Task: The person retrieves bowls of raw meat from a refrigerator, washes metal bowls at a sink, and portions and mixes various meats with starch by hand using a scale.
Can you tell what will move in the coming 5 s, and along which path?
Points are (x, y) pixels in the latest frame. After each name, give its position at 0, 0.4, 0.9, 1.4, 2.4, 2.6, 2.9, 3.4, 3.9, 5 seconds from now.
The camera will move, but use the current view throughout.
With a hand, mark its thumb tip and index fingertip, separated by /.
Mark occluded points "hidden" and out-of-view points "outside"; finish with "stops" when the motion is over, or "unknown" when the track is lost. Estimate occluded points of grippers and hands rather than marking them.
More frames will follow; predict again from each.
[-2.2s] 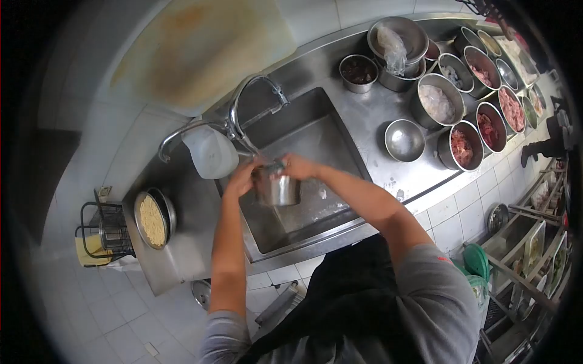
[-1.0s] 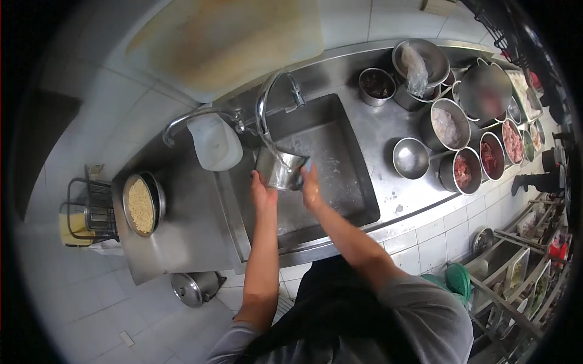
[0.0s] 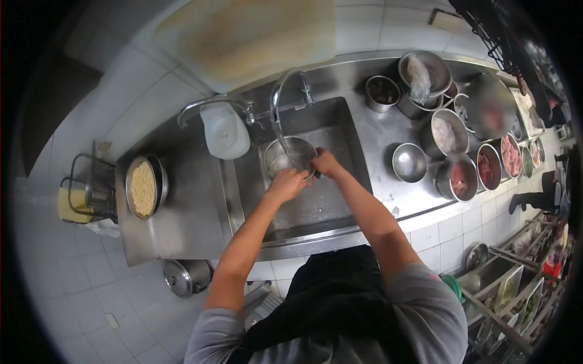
stainless steel pot: (290, 159) (285, 171) (293, 167) (297, 160) (303, 166) (310, 165) (300, 175) (283, 179) (282, 174) (288, 177)
blue sponge: (316, 164) (313, 147) (300, 157) (289, 166) (225, 133) stops
left hand: (308, 182)/(302, 176) (266, 176)/(263, 175) (275, 176)/(277, 162) (278, 169)/(279, 157) (287, 151)/(286, 148) (298, 148)/(293, 145) (290, 168)/(291, 165) (244, 212)/(248, 209) (197, 253)/(201, 250) (168, 265)/(172, 264)
right hand: (305, 157)/(314, 151) (307, 149)/(317, 144) (295, 168)/(292, 161) (287, 161)/(284, 154) (304, 185)/(305, 172) (309, 183)/(314, 181) (309, 184)/(314, 181) (289, 181)/(293, 173) (289, 160)/(295, 162) (285, 183)/(292, 179)

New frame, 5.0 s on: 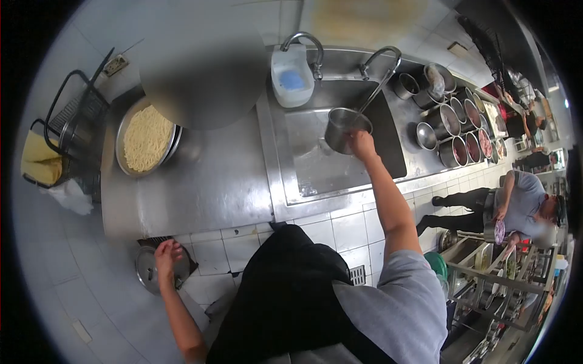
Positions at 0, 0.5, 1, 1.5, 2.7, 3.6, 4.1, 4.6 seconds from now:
stainless steel pot: (347, 131) (340, 144) (145, 216) (36, 155) hidden hidden hidden hidden
left hand: (170, 240)/(174, 240) (158, 212)/(168, 213) (128, 221)/(135, 203) (35, 169)/(36, 170) (308, 128)/(313, 132) (353, 63)/(355, 74) (360, 59)/(360, 63) (387, 179)/(384, 172)
right hand: (346, 135)/(348, 133) (357, 141)/(349, 143) (155, 183)/(164, 188) (109, 206)/(107, 196) (325, 211)/(329, 209) (304, 306)/(307, 309) (297, 327)/(297, 327) (362, 276)/(362, 278)

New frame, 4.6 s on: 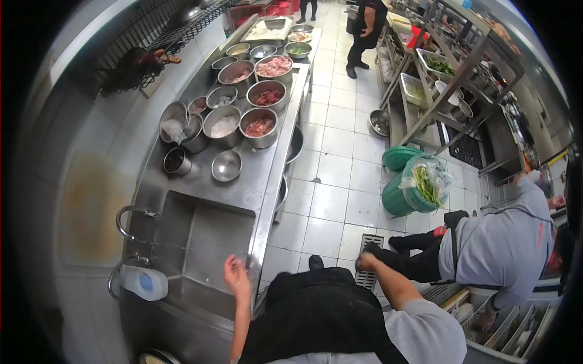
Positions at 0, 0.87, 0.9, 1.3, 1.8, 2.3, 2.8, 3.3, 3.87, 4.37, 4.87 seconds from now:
lilac cleaning cloth: hidden hidden hidden (406, 39) (406, 39) (406, 39) (406, 39) (406, 39) (410, 43) (422, 49) hidden
left hand: (237, 258)/(233, 253) (336, 115)/(327, 119) (338, 112)/(329, 115) (339, 89)/(331, 92) (340, 74)/(334, 75) (354, 48)/(350, 49) (355, 38)/(351, 40) (354, 36)/(351, 39) (367, 41)/(364, 43) (363, 33)/(361, 35) (369, 33)/(368, 35)
right hand: (357, 264)/(360, 263) (379, 181)/(380, 181) (379, 181)/(381, 181) (379, 140)/(380, 145) (363, 87)/(367, 91) (391, 119)/(393, 124) (381, 69)/(383, 72) (379, 54)/(380, 56) (403, 42)/(410, 42) (419, 48)/(426, 48) (451, 69)/(454, 70)

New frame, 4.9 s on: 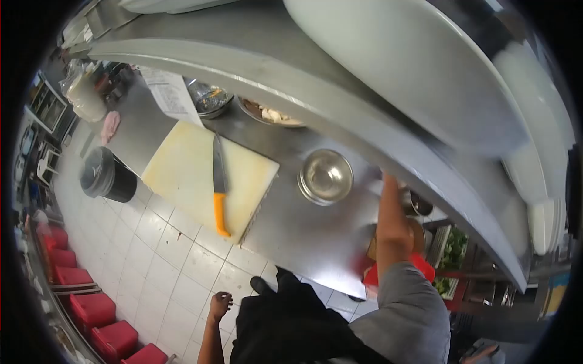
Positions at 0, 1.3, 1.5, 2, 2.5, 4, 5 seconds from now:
lilac cleaning cloth: hidden (382, 164) (353, 132) (285, 248) (292, 257) (340, 251) (340, 251)
stack of steel bowls: (325, 177) (302, 201) (284, 235) (259, 198) (321, 195) (328, 194) (328, 194)
left hand: (229, 293)/(230, 293) (287, 210)/(279, 207) (265, 245)/(264, 240) (243, 208)/(246, 201) (303, 199)/(306, 195) (163, 244)/(169, 242) (310, 165)/(307, 157)
right hand: (388, 155)/(393, 149) (375, 164)/(380, 159) (343, 128)/(346, 118) (295, 258)/(286, 253) (297, 273)/(296, 266) (214, 272)/(223, 267) (275, 317)/(279, 312)

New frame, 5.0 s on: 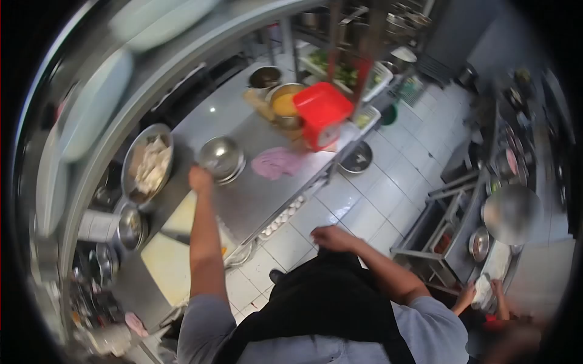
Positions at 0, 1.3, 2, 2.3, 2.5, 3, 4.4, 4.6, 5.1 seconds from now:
steel mixing bowl: hidden (299, 135) (462, 112) (483, 106) (494, 110) (500, 119) (526, 165) stops
steel mixing bowl: hidden hidden (469, 144) (509, 141) stops
handful of raw pink meat: hidden hidden (518, 175) (518, 175) (518, 175) (513, 178) (526, 165) (528, 160) (524, 163)
left hand: (202, 167)/(196, 166) (293, 116)/(286, 102) (461, 98)/(459, 99) (480, 96)/(479, 98) (491, 101)/(491, 103) (500, 111)/(499, 113) (526, 159)/(529, 165) (525, 159)/(527, 164) (523, 155)/(525, 161)
right hand: (314, 241)/(311, 235) (417, 165)/(408, 166) (480, 151)/(478, 148) (515, 150)/(515, 154) (517, 150)/(516, 154) (511, 176)/(515, 177) (526, 164)/(530, 170) (529, 161)/(532, 165) (522, 181)/(522, 183)

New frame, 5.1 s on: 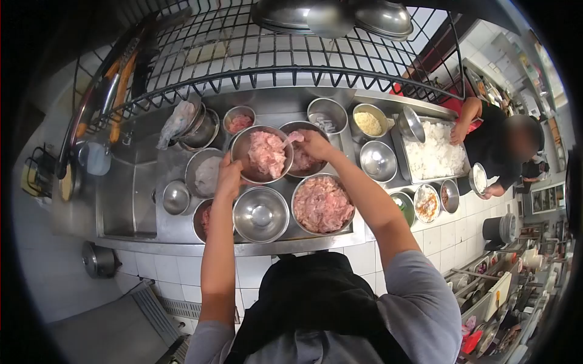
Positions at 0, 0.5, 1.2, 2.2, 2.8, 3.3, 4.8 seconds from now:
steel mixing bowl: (261, 155) (273, 157) (446, 255) (478, 344) stops
handful of raw pink meat: (266, 153) (273, 158) (442, 255) (477, 344) stops
left hand: (241, 162)/(241, 145) (252, 163)/(255, 145) (437, 246)/(446, 237) (482, 338)/(480, 339) (478, 337)/(477, 335) (478, 336)/(477, 333) (480, 320)/(476, 320)
right hand: (297, 139)/(293, 134) (276, 158)/(269, 135) (450, 251)/(455, 242) (473, 346)/(479, 347) (469, 345)/(468, 348) (470, 345)/(470, 348) (443, 340)/(440, 341)

